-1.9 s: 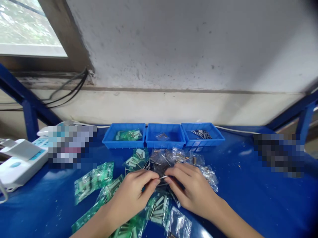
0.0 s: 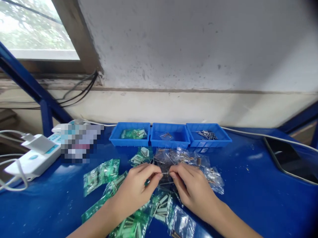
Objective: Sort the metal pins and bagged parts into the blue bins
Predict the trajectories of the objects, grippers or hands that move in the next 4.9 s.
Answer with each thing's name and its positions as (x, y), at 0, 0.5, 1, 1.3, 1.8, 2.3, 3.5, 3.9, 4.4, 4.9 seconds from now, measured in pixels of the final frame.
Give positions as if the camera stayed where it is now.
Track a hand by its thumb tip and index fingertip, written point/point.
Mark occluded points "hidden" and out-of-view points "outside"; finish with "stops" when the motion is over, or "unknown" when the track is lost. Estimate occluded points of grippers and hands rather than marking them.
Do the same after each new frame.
thin metal pin: (165, 173) (164, 174) (167, 177) (167, 176) (166, 177) (207, 140) hidden hidden hidden hidden
thin metal pin: hidden hidden hidden hidden hidden (155, 167) (167, 174) (166, 173) (163, 172) (168, 172)
left hand: (159, 174)/(162, 177) (158, 172)/(157, 180) (161, 174)/(161, 178) (160, 174)/(160, 178) (160, 176)/(160, 184) (156, 168)/(158, 164) (162, 173)/(165, 174) (160, 172)/(162, 175) (159, 170)/(159, 173) (159, 170)/(160, 176)
right hand: (174, 175)/(170, 175) (169, 176)/(167, 176) (172, 177)/(169, 177) (171, 178)/(169, 179) (172, 182)/(169, 180) (202, 146)/(206, 139) (170, 175)/(170, 176) (169, 176)/(167, 173) (168, 176)/(166, 173) (170, 175)/(168, 170)

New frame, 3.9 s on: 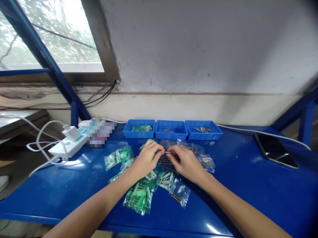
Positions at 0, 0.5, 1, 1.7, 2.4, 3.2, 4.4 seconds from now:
left hand: (163, 151)/(164, 154) (161, 150)/(162, 153) (162, 150)/(163, 155) (154, 148)/(155, 140) (167, 162)/(174, 156) (163, 156)/(170, 153) (149, 146)/(149, 143)
right hand: (170, 154)/(168, 153) (169, 153)/(167, 152) (170, 153)/(169, 150) (199, 132)/(206, 126) (176, 149)/(176, 151) (174, 153)/(168, 155) (173, 159)/(168, 153)

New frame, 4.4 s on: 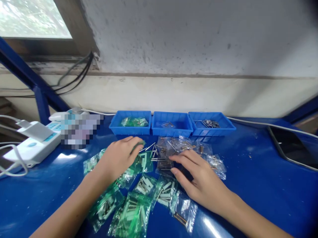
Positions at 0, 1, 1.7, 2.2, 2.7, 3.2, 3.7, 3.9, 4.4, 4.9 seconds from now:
small green bag of parts: (139, 145) (172, 155) (172, 162) (139, 125) hidden hidden hidden hidden hidden hidden
thin metal pin: hidden hidden hidden hidden hidden hidden (152, 154) (151, 155) (159, 157) (168, 169)
left hand: (142, 147)/(143, 142) (158, 155)/(164, 162) (161, 167)/(170, 168) (133, 132)/(136, 129) (144, 147)/(144, 144) (150, 155)/(150, 155) (150, 155)/(149, 157) (150, 157)/(150, 155) (156, 158)/(159, 157) (163, 166)/(168, 169)
right hand: (176, 169)/(168, 159) (186, 164)/(181, 163) (180, 168)/(169, 165) (187, 173)/(169, 168) (180, 171)/(169, 166) (174, 174)/(165, 170) (172, 175)/(164, 170) (172, 174)/(163, 170) (173, 173)/(166, 166) (174, 172)/(171, 173)

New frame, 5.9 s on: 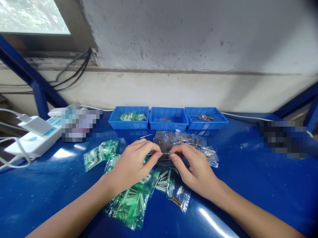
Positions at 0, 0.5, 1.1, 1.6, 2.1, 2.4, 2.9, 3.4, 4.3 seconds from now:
thin metal pin: (166, 154) (200, 134) hidden hidden hidden hidden hidden hidden hidden
thin metal pin: hidden hidden (146, 147) (164, 150) (165, 155) (167, 154) (167, 155) (168, 156) (212, 113)
left hand: (159, 152)/(160, 156) (155, 148)/(158, 150) (144, 148)/(143, 147) (156, 150)/(160, 149) (163, 157)/(163, 157) (159, 152)/(160, 159) (160, 154)/(161, 158) (160, 155)/(163, 158) (125, 140)/(131, 136)
right hand: (174, 156)/(171, 155) (211, 135)/(205, 137) (214, 127)/(212, 130) (175, 155)/(171, 149) (173, 157)/(171, 156) (171, 160)/(170, 154) (172, 160)/(170, 155) (172, 161)/(171, 155) (217, 122)/(218, 120)

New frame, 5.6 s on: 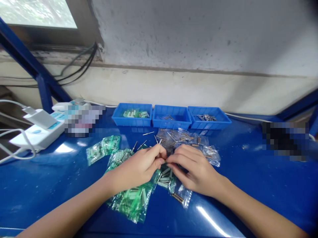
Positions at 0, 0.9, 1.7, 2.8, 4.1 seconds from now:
thin metal pin: (165, 161) (167, 152) (167, 155) (186, 146) hidden
left hand: (162, 159)/(164, 162) (160, 154)/(162, 152) (163, 156)/(165, 155) (163, 154)/(165, 159) (164, 150)/(168, 158)
right hand: (171, 166)/(167, 164) (177, 156)/(175, 154) (175, 160)/(173, 157) (197, 148)/(194, 148) (178, 147)/(177, 148)

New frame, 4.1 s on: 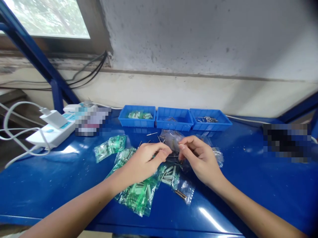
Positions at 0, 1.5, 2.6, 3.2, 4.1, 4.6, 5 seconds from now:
small clear bag of metal parts: (174, 145) (172, 150) (173, 149) (174, 147) (173, 153) (174, 145) (193, 99)
left hand: (168, 148)/(171, 156) (168, 150)/(171, 151) (170, 149)/(170, 152) (169, 153)/(172, 154) (168, 148)/(171, 143) (169, 156)/(176, 155) (171, 163)/(175, 158)
right hand: (181, 145)/(180, 147) (173, 156)/(172, 160) (174, 155)/(172, 159) (174, 153)/(175, 156) (185, 154)/(175, 153) (176, 148)/(174, 158) (195, 108)/(193, 108)

